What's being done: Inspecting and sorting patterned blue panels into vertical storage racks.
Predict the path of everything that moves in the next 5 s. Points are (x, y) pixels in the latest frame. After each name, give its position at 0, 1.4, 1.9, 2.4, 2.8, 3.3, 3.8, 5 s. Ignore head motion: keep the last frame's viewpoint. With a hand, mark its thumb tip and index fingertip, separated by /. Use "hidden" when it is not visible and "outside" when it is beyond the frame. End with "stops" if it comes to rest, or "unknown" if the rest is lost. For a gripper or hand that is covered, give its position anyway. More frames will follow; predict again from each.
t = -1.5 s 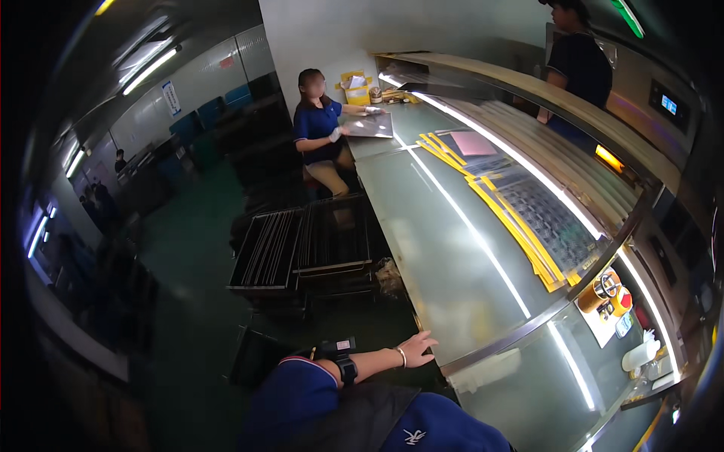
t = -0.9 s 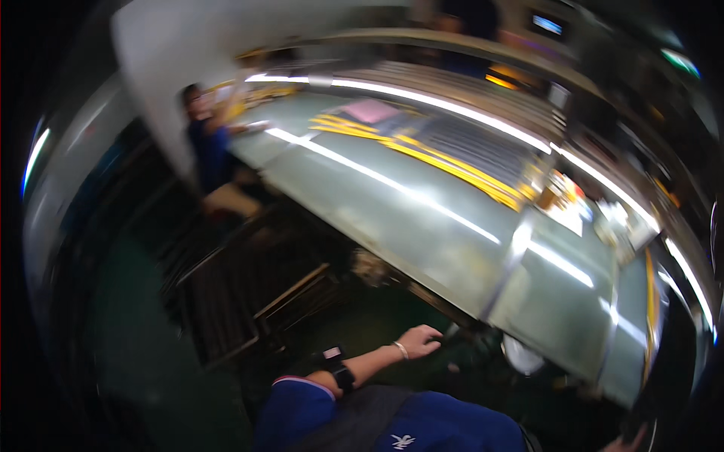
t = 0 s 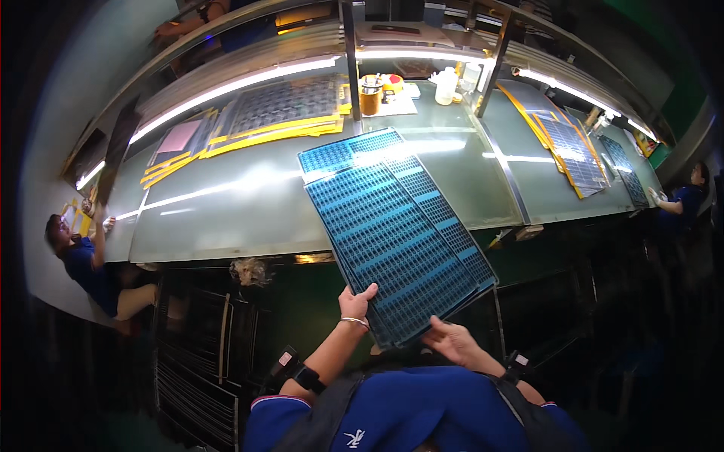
large blue panel with grid-patterned film: (436, 220) (304, 180) (300, 165) stops
blue panel with patterned film backing: (379, 249) (274, 222) (268, 232) (268, 232) hidden hidden hidden hidden
transparent film with black pattern: (379, 249) (274, 222) (268, 232) (268, 232) hidden hidden hidden hidden
left hand: (375, 287)/(369, 279) (283, 319)/(273, 314) (396, 444)/(397, 444) (372, 442)/(371, 442) (365, 434)/(363, 431) (401, 404)/(399, 401) (409, 417)/(407, 415) (417, 401)/(414, 400)
right hand: (439, 319)/(430, 317) (350, 244)/(350, 216) (335, 228)/(324, 215) (292, 293)/(278, 284) (317, 308)/(317, 310) (290, 363)/(291, 364) (296, 398)/(297, 398) (311, 425)/(305, 425)

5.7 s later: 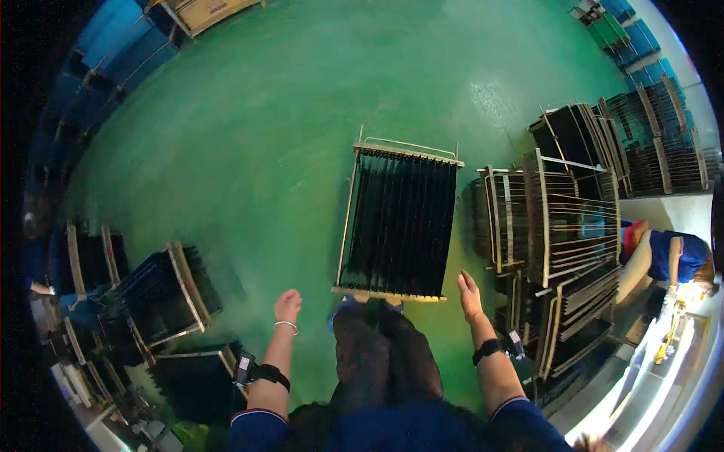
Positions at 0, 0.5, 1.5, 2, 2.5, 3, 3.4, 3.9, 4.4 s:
metal rack of blue panels: (400, 224) (396, 223) (222, 297) (106, 305) (101, 290) (116, 282) (129, 298) stops
left hand: (298, 294)/(298, 293) (328, 242)/(338, 245) (228, 337)/(232, 342) (164, 357)/(164, 356) (142, 335)/(144, 335) (155, 329)/(156, 324) (207, 337)/(211, 334) (277, 370)/(277, 368) (362, 378)/(361, 378)
right hand: (458, 276)/(461, 271) (453, 261)/(440, 261) (341, 259)/(332, 260) (126, 224)/(130, 225) (113, 221)/(116, 226) (128, 210)/(134, 212) (117, 205)/(118, 201) (134, 283)/(130, 279) (239, 430)/(239, 438)

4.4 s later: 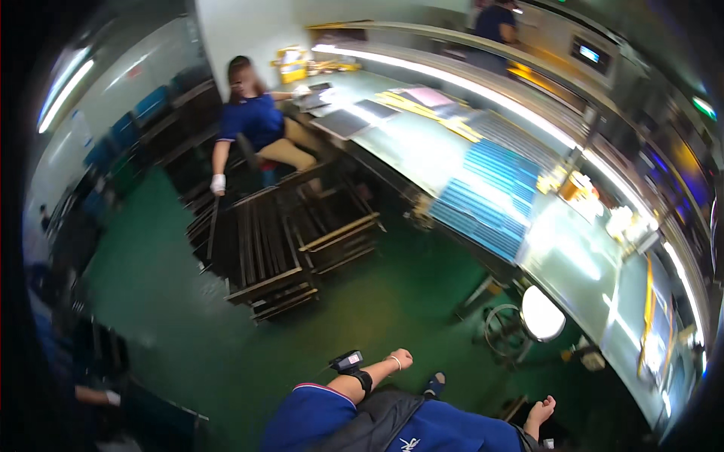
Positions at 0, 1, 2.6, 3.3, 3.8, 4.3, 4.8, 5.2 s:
plain blue panel: hidden hidden hidden hidden hidden outside hidden (616, 298)
left hand: (410, 361)/(412, 360) (501, 224)/(493, 211) (577, 259)/(578, 248) (579, 277)/(578, 264) (573, 289)/(572, 277) (559, 328)/(567, 324) (553, 334)/(556, 333) (526, 266)/(529, 262)
right hand: (539, 405)/(549, 397) (550, 366)/(561, 363) outside (461, 451)/(457, 448) outside outside unknown

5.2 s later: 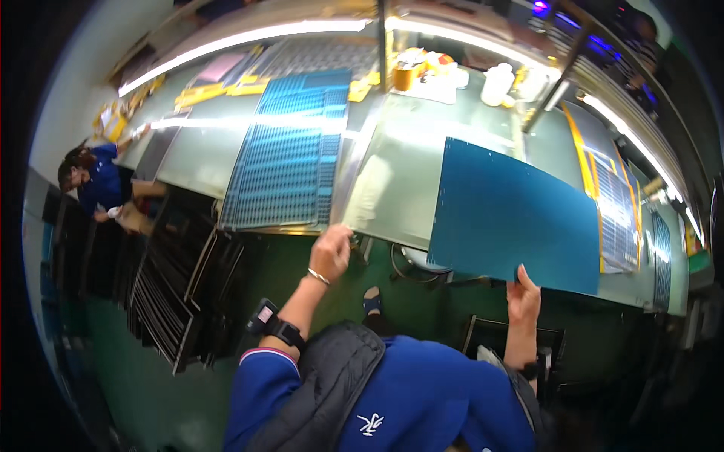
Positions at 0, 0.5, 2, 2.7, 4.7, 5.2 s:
blue panel with patterned film backing: (281, 167) (279, 159) (310, 163) (310, 163) (301, 157) (321, 165)
transparent film with black pattern: (281, 167) (279, 159) (310, 163) (310, 163) (301, 156) (318, 125)
plain blue panel: (515, 217) (469, 208) (459, 204) (470, 206) (462, 197) (462, 197)
left hand: (343, 240)/(345, 233) (304, 174)/(282, 161) (348, 211)/(353, 196) (356, 208)/(362, 194) (323, 210)/(323, 197) (317, 194)/(316, 181)
right hand: (524, 268)/(528, 259) (469, 237)/(465, 237) (464, 234)/(457, 233) (463, 228)/(456, 227) (327, 169)/(319, 169) (392, 89)/(380, 80)

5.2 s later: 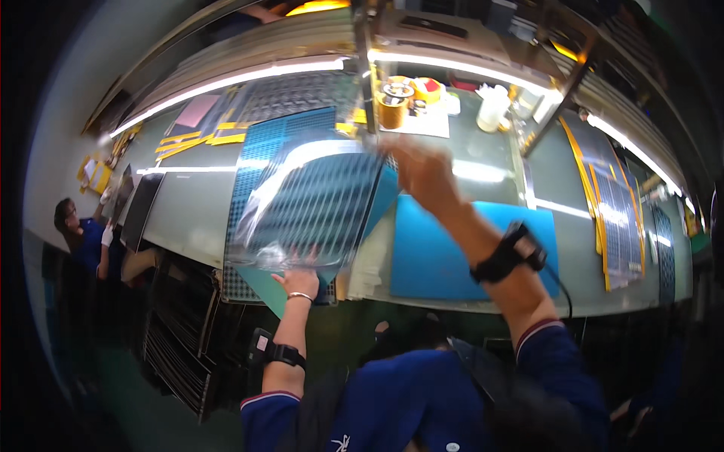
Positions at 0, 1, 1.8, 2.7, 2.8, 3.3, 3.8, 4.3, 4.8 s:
transparent film with black pattern: (311, 203) (465, 275) (473, 253) (473, 254) (474, 254) (481, 256) (477, 260) stops
left hand: (317, 264)/(314, 248) (376, 301)/(380, 298) (395, 281)/(402, 265) (390, 297)/(405, 271) (390, 296)/(405, 272) (390, 295)/(406, 270) (382, 299)/(395, 274) stops
right hand: (403, 155)/(386, 145) (456, 338)/(459, 321) (563, 277)/(563, 274) (564, 283)/(565, 279) (564, 283)/(565, 279) (566, 284)/(566, 278) (551, 232)/(551, 220) (549, 230)/(548, 219) (547, 231)/(544, 220)

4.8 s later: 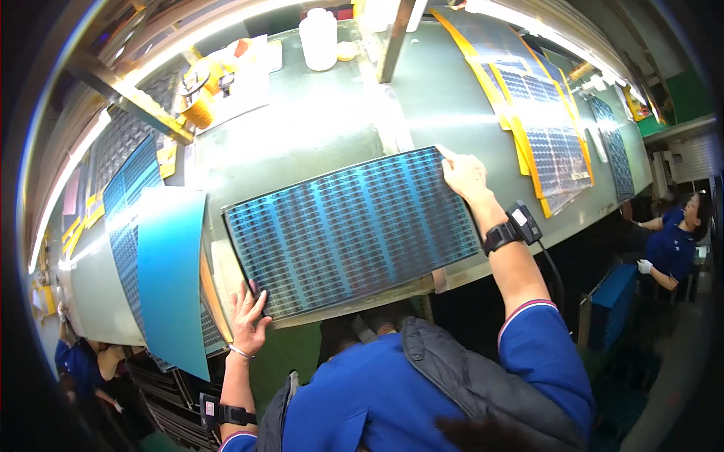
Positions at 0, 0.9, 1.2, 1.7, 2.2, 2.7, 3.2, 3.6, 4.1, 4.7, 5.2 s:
blue panel with patterned film backing: (172, 277) (172, 277) (172, 277) (172, 277) (172, 277) (172, 277) (177, 271) (165, 280) (235, 267) (227, 272) (224, 267)
transparent film with black pattern: (354, 232) (360, 229) (357, 226) (361, 228) (351, 232) (338, 272) hidden hidden hidden hidden hidden
plain blue panel: (354, 232) (354, 232) (354, 232) (354, 232) (351, 232) (325, 291) (327, 260) (303, 338) stops
left hand: (269, 320)/(265, 293) (252, 223)/(242, 208) (242, 214)/(236, 205) unknown
right hand: (445, 163)/(438, 148) (437, 190)/(449, 158) (468, 252)/(485, 203) (397, 234)/(392, 203) (459, 242)/(473, 219) (528, 271)/(539, 261) (338, 275)/(333, 251) (300, 291)/(294, 267) (273, 318)/(266, 317) (265, 322)/(259, 320) (273, 323)/(258, 315)

